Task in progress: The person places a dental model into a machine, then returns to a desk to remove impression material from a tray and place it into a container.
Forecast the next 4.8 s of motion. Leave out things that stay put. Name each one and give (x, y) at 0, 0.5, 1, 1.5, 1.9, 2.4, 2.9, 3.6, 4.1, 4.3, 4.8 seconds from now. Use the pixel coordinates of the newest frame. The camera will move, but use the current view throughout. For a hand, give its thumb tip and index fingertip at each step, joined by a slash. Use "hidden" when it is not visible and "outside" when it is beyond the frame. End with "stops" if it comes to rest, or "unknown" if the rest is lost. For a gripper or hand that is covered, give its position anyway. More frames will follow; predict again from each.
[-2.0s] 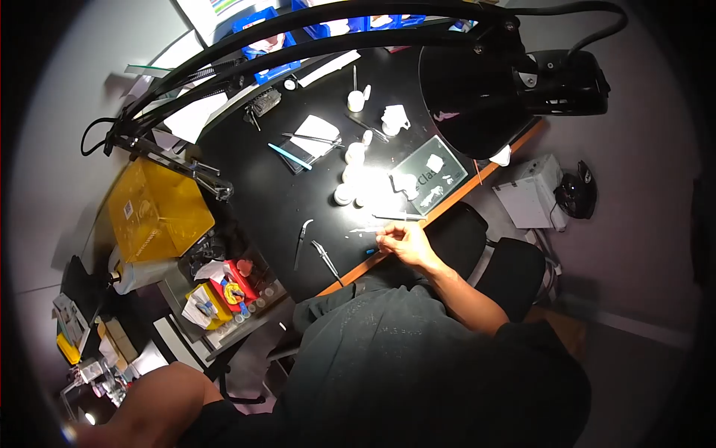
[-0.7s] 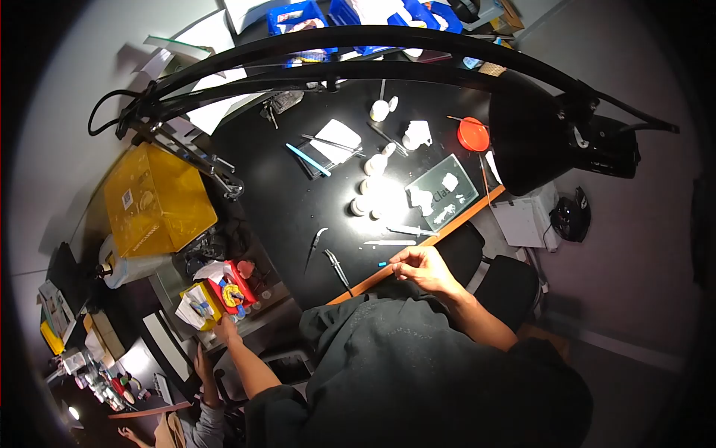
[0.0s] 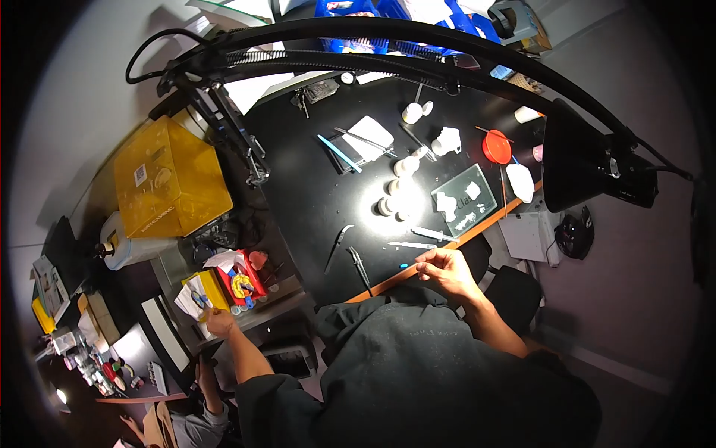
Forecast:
folded white paper slip: (190, 301) (195, 298) (202, 293) (200, 297) (197, 287) (198, 292) (194, 294) (190, 290) (185, 284) stops
left hand: (216, 309)/(215, 309) (218, 292)/(186, 309) (211, 300)/(202, 308) (207, 298)/(205, 306) (193, 286)/(184, 295) (208, 296)/(194, 291) (204, 308)/(191, 305) (197, 292)/(190, 283) (196, 290)/(190, 284) (194, 289)/(188, 285) (183, 293)/(178, 294)

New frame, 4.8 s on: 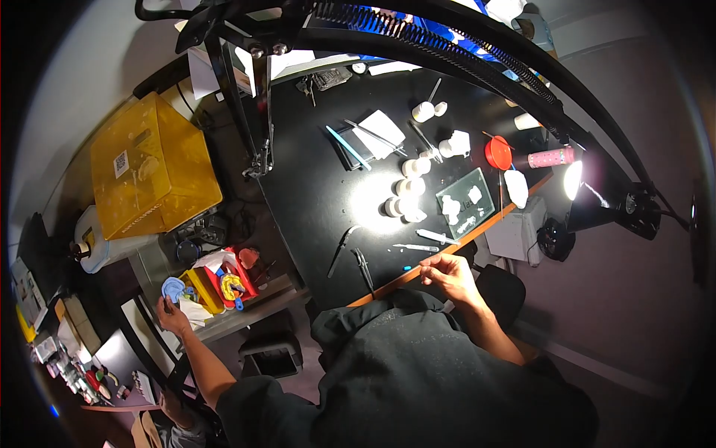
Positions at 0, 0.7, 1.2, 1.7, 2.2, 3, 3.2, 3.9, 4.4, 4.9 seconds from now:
small yellow plastic bin: (198, 292) (198, 292) (198, 292) (198, 292) (198, 292) (186, 297) (145, 324) (112, 338) (109, 339) (101, 343)
light blue dental impression tray: (172, 290) (169, 293) (169, 302) (199, 313) (191, 310) (187, 310) (148, 340) hidden hidden hidden
folded white paper slip: (195, 312) (195, 312) (195, 312) (195, 312) (195, 312) (166, 309) (129, 336) hidden hidden hidden
left hand: (166, 296)/(161, 296) (164, 302)/(165, 302) (166, 312)/(167, 312) (197, 323)/(199, 317) (190, 321)/(190, 317) (200, 312)/(181, 320) (161, 333)/(147, 345) (126, 308)/(121, 323) (155, 285)/(146, 293) (266, 251)/(248, 238)

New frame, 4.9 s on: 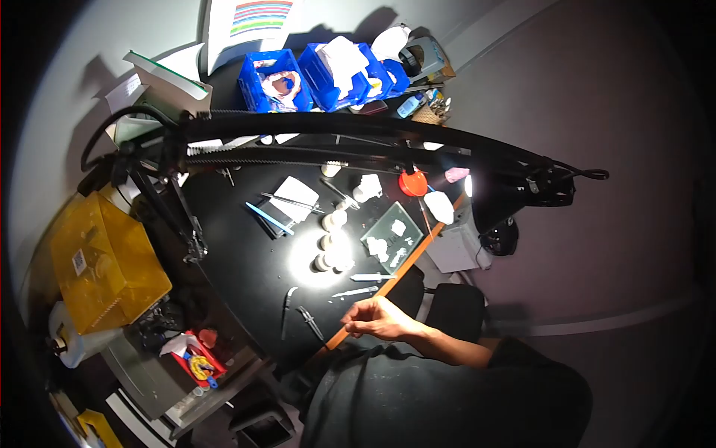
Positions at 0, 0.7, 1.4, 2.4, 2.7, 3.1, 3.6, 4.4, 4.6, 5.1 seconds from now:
slim metal scalpel: (356, 291) (356, 291) (356, 291) (356, 291) (356, 291) (356, 291) (348, 291) (340, 298) stops
tiny white dental crown: hidden hidden hidden (356, 299) (349, 299) (325, 309) (319, 305) (319, 303) (316, 305) (322, 299)
left hand: (217, 326)/(200, 318) (294, 296)/(274, 278) outside/(513, 447) (354, 305)/(352, 297) (353, 305)/(351, 300) (324, 309)/(324, 307) (320, 306)/(317, 300) (319, 302)/(318, 299) (314, 302)/(315, 299) (316, 299)/(319, 294)
right hand: (350, 326)/(346, 326) (371, 313)/(365, 312) (389, 306)/(384, 302) (356, 300)/(350, 288) (354, 301)/(348, 294) (363, 297)/(360, 294) (360, 292)/(361, 289) (355, 297)/(355, 295) (357, 294)/(358, 292) (351, 295)/(350, 291)

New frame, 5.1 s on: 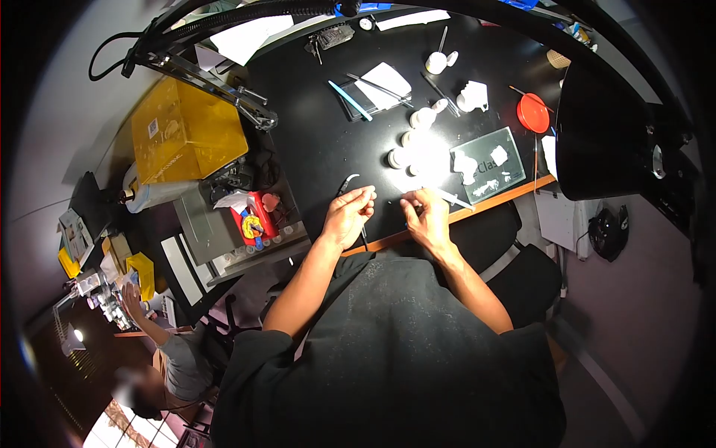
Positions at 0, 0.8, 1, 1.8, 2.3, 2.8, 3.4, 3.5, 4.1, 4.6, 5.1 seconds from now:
slim metal scalpel: (399, 200) (417, 202) stops
tiny white dental crown: (373, 195) (389, 200) (404, 208) (409, 204) (401, 211) (391, 211) (405, 201) (407, 198) (401, 200) (398, 207) (391, 211)
left hand: (365, 193)/(372, 189) (386, 201)/(389, 200) (398, 209)/(401, 207) (404, 210)/(408, 205) (400, 210)/(401, 207) (388, 209)/(389, 204) (404, 201)/(402, 193) (407, 200)/(404, 192) (402, 202)/(400, 195) (397, 210)/(396, 202) (388, 215)/(389, 207)
right hand: (405, 202)/(407, 198) (402, 245)/(400, 243) (410, 220)/(408, 217) (411, 207)/(411, 198) (449, 196)/(452, 187) (553, 173)/(554, 170) (556, 136)/(554, 135) (551, 142)/(549, 142) (489, 202)/(489, 197) (434, 218)/(434, 216) (428, 216)/(429, 213)

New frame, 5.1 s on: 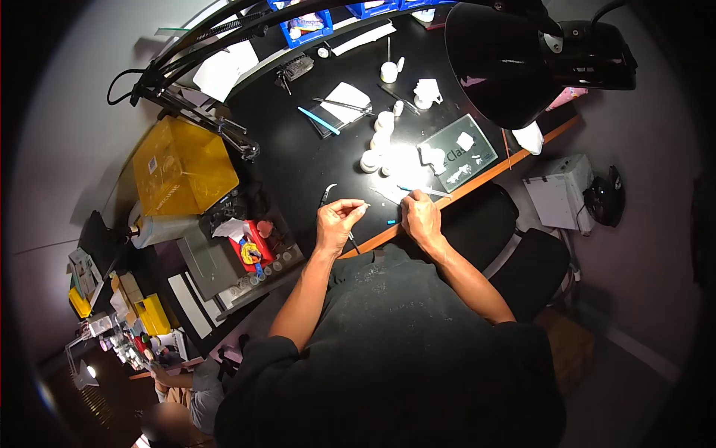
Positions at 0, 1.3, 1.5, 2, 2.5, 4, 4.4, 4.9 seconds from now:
tiny white dental crown: (366, 206) (394, 187) (391, 179) (393, 199) (391, 205) stops
left hand: (363, 210)/(363, 203) (386, 213)/(377, 180) (390, 214)/(374, 178) (377, 203)/(362, 177) (377, 208)/(371, 182) (376, 205)/(372, 197) (377, 205)/(366, 180) (372, 206)/(371, 194)
right hand: (406, 210)/(407, 206) (398, 183)/(395, 176) (395, 177)/(393, 167) (390, 203)/(389, 190) (389, 210)/(390, 198) stops

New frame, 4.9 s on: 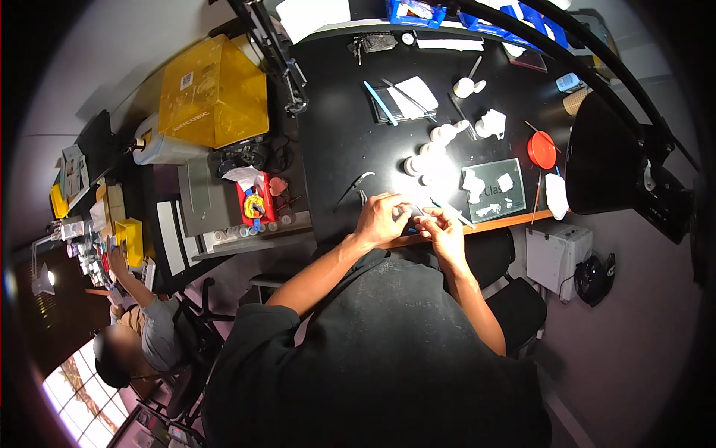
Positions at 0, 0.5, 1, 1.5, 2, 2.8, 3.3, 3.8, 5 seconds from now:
left hand: (409, 212)/(412, 201) (411, 213)/(410, 202) (416, 220)/(417, 190) (196, 206)/(191, 204) (160, 241)/(161, 246) (152, 255)/(141, 267) (156, 255)/(139, 267) (155, 253)/(139, 265) (149, 250)/(136, 257)

